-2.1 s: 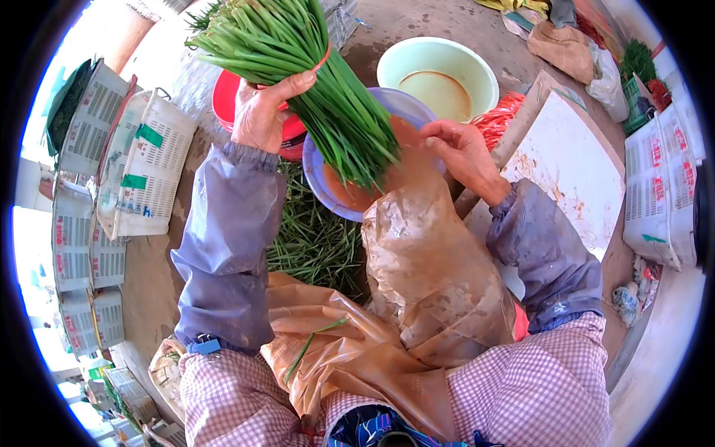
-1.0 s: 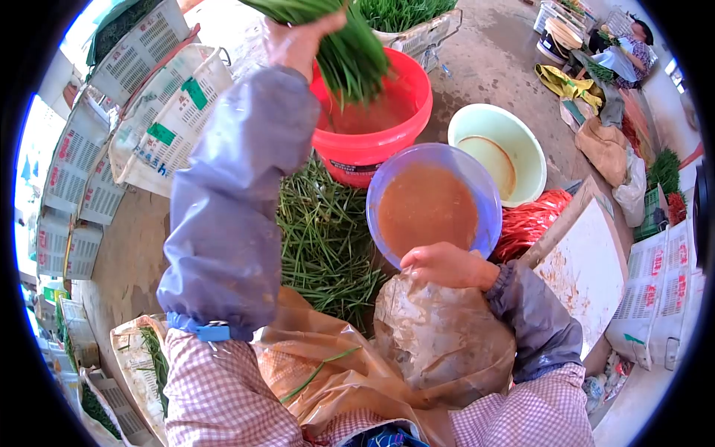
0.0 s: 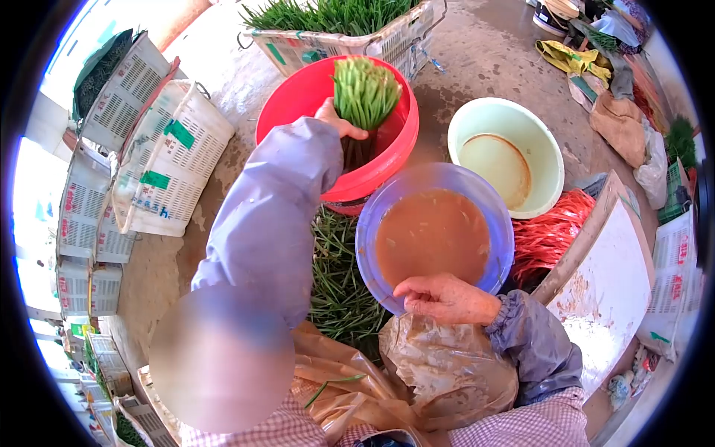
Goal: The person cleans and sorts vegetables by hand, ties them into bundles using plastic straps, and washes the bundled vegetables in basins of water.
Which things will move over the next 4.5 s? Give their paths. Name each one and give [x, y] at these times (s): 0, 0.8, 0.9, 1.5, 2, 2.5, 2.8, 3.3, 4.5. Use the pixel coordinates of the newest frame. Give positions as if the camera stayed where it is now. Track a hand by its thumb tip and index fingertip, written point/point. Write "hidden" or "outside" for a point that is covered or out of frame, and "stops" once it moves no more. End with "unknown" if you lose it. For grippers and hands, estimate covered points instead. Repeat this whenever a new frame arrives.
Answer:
tied bundle of green chives: [363, 106] [247, 69] [253, 83] [330, 57] [289, 107] [270, 107] [269, 105] [269, 99] [316, 11]
left hand: [359, 130]/[345, 97] [217, 69]/[229, 52] [209, 85]/[225, 67] [313, 128]/[338, 136] [267, 166]/[262, 161] [288, 155]/[290, 158] [284, 155]/[287, 157] [283, 155]/[286, 156] [284, 156]/[289, 161]
right hand: [412, 305]/[401, 297] [276, 108]/[253, 118] [302, 83]/[270, 88] [327, 94]/[343, 70] [365, 158]/[373, 151] [300, 123]/[303, 101] [274, 110]/[291, 84] [288, 103]/[291, 89] outside

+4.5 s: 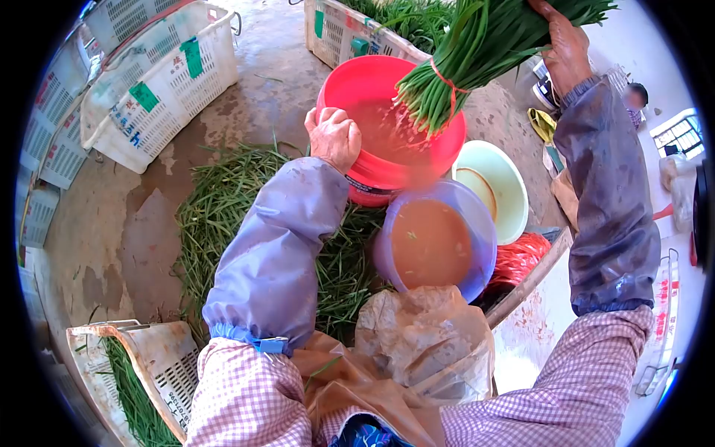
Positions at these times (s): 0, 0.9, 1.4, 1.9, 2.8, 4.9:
tied bundle of green chives: [486, 47] [516, 98] [506, 104] [575, 142] [537, 207] [563, 240]
left hand: [356, 127]/[354, 134] [353, 126]/[351, 132] [353, 125]/[349, 133] [353, 128]/[346, 132] [348, 125]/[340, 136] [310, 236]/[310, 213]
right hand: [535, 2]/outside [557, 75]/[553, 68] [555, 73]/[549, 68] [605, 134]/[602, 128] [553, 215]/[559, 204] [545, 407]/[539, 408]

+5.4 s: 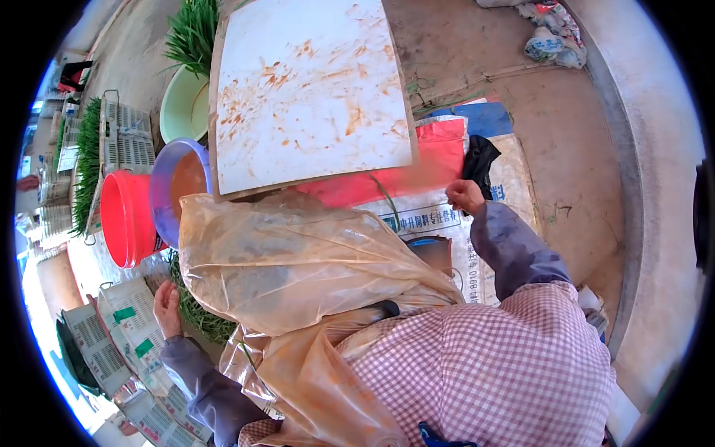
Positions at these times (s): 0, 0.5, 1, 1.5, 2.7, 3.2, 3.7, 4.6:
black wiping cloth: [480, 163] [480, 163] [480, 177] [509, 103] [305, 46] [429, 141] hidden hidden
left hand: [172, 292]/[166, 281] [183, 317]/[177, 309] [190, 337]/[184, 328] [194, 306]/[188, 296] [207, 319]/[201, 308] [199, 312]/[191, 298] [203, 356]/[192, 345] [203, 353]/[190, 340]
right hand: [451, 193]/[449, 195] [458, 185]/[457, 187] [485, 163]/[491, 158] [514, 87]/[512, 79] [339, 52]/[315, 37] [450, 139]/[434, 118] [221, 105]/[236, 103] [202, 90]/[203, 86]

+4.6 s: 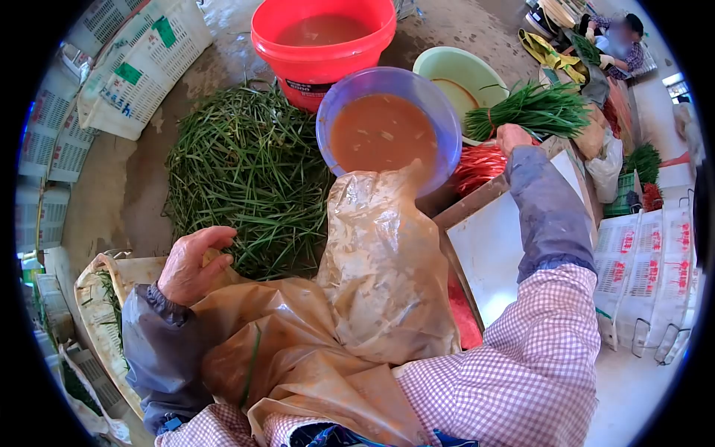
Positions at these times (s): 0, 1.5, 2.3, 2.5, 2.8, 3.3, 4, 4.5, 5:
red plastic strap: hidden [503, 150] [575, 203] [512, 234] [508, 242] hidden hidden hidden hidden
left hand: [223, 261]/[230, 231] [232, 293]/[235, 264] [251, 286]/[258, 257] [217, 311]/[218, 286] [142, 348]/[136, 339] [118, 379]/[115, 375] [165, 288]/[147, 282] [169, 286]/[151, 279] [152, 302]/[138, 291]
right hand: [498, 137]/[501, 135] [508, 145]/[513, 139] [587, 201]/[580, 202] [550, 224]/[549, 221] [520, 223]/[536, 217] [130, 286]/[124, 281] [154, 283]/[151, 282] [164, 269]/[162, 267] [174, 266]/[173, 264]

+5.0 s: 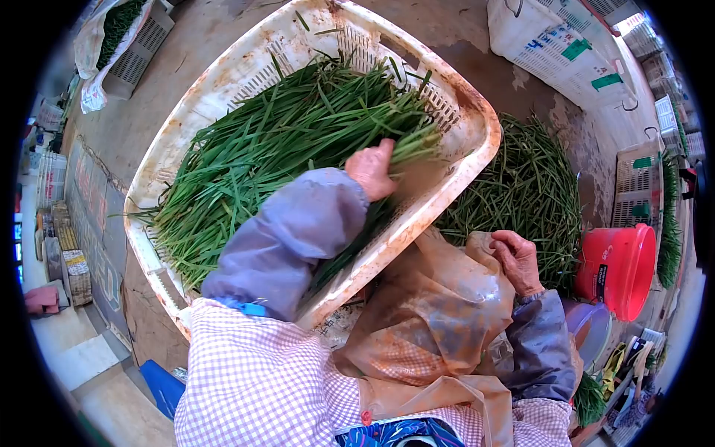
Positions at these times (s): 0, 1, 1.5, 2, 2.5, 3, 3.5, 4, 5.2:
loose bunch of green chives: [363, 179] [341, 181] [312, 174] [310, 176] [320, 187] [400, 150] [562, 284] [510, 327] [553, 302]
left hand: [392, 183]/[388, 144] [366, 169]/[356, 110] [329, 158]/[320, 112] [336, 185]/[326, 137] [314, 118]/[331, 107] [376, 181]/[394, 169] [295, 65]/[315, 57] [573, 339]/[553, 299] [566, 358]/[590, 293]
right hand: [496, 243]/[493, 237] [364, 137]/[360, 128] [352, 128]/[362, 105] [279, 172]/[289, 99] [306, 159]/[303, 128] [485, 75]/[473, 70] [686, 202]/[676, 168] [586, 262]/[577, 255] [594, 319]/[585, 305]

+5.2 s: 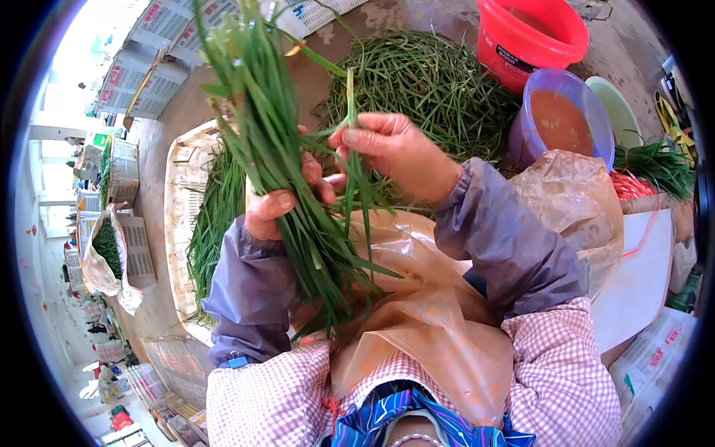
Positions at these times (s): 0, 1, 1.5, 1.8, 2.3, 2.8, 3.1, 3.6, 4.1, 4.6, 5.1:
loose bunch of green chives: [285, 173] [222, 216] [311, 177] [351, 198] [374, 225] [381, 208] [390, 144] [346, 155] [290, 230] [296, 232] [307, 227]
left hand: [281, 201]/[298, 130] [216, 247]/[214, 164] [309, 201]/[330, 158] [361, 188]/[366, 174] [401, 179]/[403, 203] [397, 187]/[385, 200] [397, 165]/[381, 151] [329, 259]/[332, 233] [278, 304]/[290, 289] [290, 309]/[294, 284] [290, 308]/[297, 291]
right hand: [353, 126]/[334, 132] [344, 214]/[337, 199] [364, 61]/[343, 83] [382, 101]/[347, 115] [402, 172]/[385, 188] [386, 170]/[377, 178] [390, 120]/[391, 115] [402, 107]/[371, 102] [424, 66]/[425, 73] [337, 161]/[334, 150] [345, 174]/[354, 160]

